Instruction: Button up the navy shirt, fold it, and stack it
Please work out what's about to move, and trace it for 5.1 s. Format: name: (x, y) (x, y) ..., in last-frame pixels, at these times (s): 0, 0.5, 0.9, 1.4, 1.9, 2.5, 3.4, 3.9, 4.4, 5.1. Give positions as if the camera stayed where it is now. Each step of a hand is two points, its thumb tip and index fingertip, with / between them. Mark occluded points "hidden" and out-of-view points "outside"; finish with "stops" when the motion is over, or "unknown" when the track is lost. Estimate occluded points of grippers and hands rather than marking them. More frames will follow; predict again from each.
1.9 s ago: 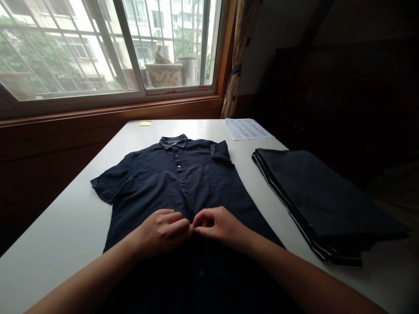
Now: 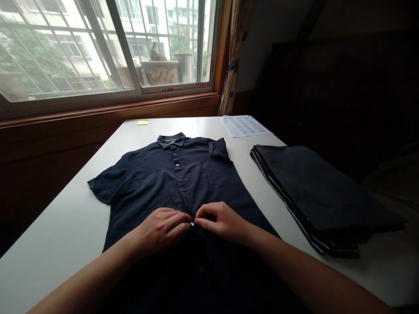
left hand: (187, 230)/(188, 230) (187, 230)/(189, 231) (188, 230)/(193, 227) (188, 229)/(190, 228) (185, 229)/(187, 227) (185, 236)/(186, 238) (183, 236)/(189, 236) (185, 235)/(187, 235) (183, 242)/(184, 243) (183, 236)/(195, 233)
right hand: (197, 223)/(197, 225) (197, 223)/(195, 225) (197, 223)/(196, 225) (198, 223)/(195, 224) (198, 227)/(196, 228) (198, 228)/(196, 230) (199, 225)/(194, 224) (199, 226)/(195, 226) (201, 227)/(186, 226) (204, 227)/(198, 230)

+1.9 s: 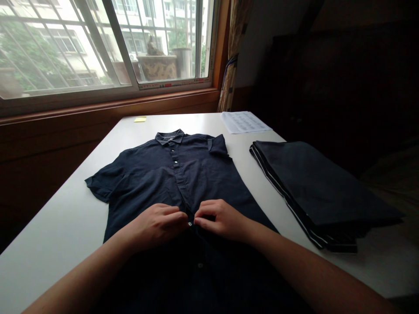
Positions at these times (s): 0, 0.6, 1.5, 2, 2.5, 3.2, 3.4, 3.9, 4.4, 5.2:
left hand: (184, 226)/(185, 224) (184, 233)/(185, 235) (182, 233)/(188, 233) (184, 232)/(186, 232) (182, 239)/(183, 240) (181, 233)/(194, 229) (181, 234)/(192, 231) (180, 234)/(191, 232) (181, 233)/(191, 231) (181, 232)/(192, 227)
right hand: (197, 224)/(195, 225) (197, 225)/(195, 227) (198, 221)/(192, 221) (197, 222)/(193, 223) (199, 224)/(185, 223) (203, 224)/(197, 227) stops

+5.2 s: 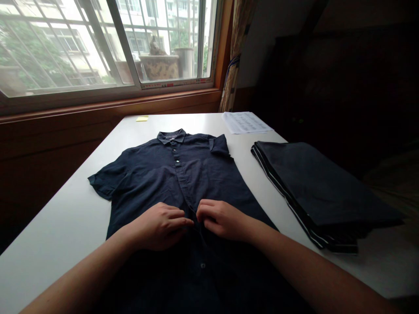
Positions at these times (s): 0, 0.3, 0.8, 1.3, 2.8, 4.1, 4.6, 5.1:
left hand: (183, 230)/(194, 226) (184, 228)/(191, 224) (182, 228)/(193, 226) (186, 226)/(188, 223) (184, 211)/(185, 211) (169, 195)/(170, 193) (150, 188)/(149, 185) (152, 190)/(152, 182)
right hand: (206, 222)/(200, 225) (206, 222)/(201, 225) (206, 222)/(200, 225) (205, 221)/(198, 218) (208, 257)/(214, 251) (216, 241)/(215, 242) (222, 191)/(218, 186) (220, 189)/(215, 180)

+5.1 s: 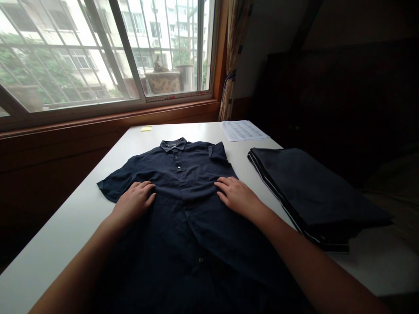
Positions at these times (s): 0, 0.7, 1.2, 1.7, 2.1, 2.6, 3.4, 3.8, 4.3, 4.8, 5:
left hand: (155, 194)/(155, 187) (158, 184)/(156, 177) (157, 175)/(155, 170) (158, 172)/(155, 167) (160, 175)/(156, 167) (161, 175)/(155, 167) (162, 184)/(166, 177) (177, 186)/(178, 187) (193, 251)/(196, 249) (194, 249)/(189, 252) (193, 243)/(189, 246)
right hand: (218, 192)/(214, 184) (214, 188)/(211, 177) (210, 178)/(210, 168) (209, 172)/(209, 165) (207, 184)/(203, 178) (200, 240)/(200, 236) (203, 241)/(203, 241) (206, 235)/(208, 236) (214, 233)/(212, 233) (211, 234)/(212, 235) (209, 237)/(209, 237)

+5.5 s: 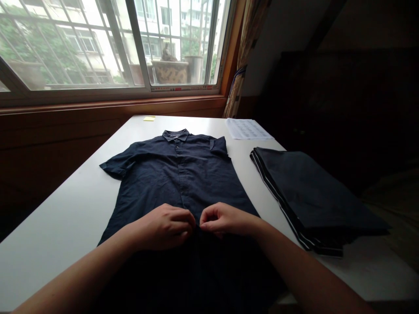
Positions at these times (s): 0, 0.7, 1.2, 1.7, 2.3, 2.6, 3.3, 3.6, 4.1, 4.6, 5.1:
left hand: (186, 233)/(191, 236) (186, 233)/(188, 236) (186, 232)/(189, 235) (187, 231)/(191, 230) (188, 231)/(191, 229) (187, 231)/(191, 229) (187, 231)/(191, 231) (187, 231)/(190, 230) (187, 227)/(190, 227) (187, 232)/(193, 232) (188, 233)/(192, 231)
right hand: (202, 230)/(203, 231) (205, 222)/(205, 219) (201, 243)/(197, 233) (201, 231)/(200, 232) (198, 228)/(196, 230) (198, 224)/(197, 231) (198, 223)/(195, 229) (200, 225)/(193, 225) (198, 223)/(196, 228) (199, 230)/(198, 231) (197, 226)/(197, 231)

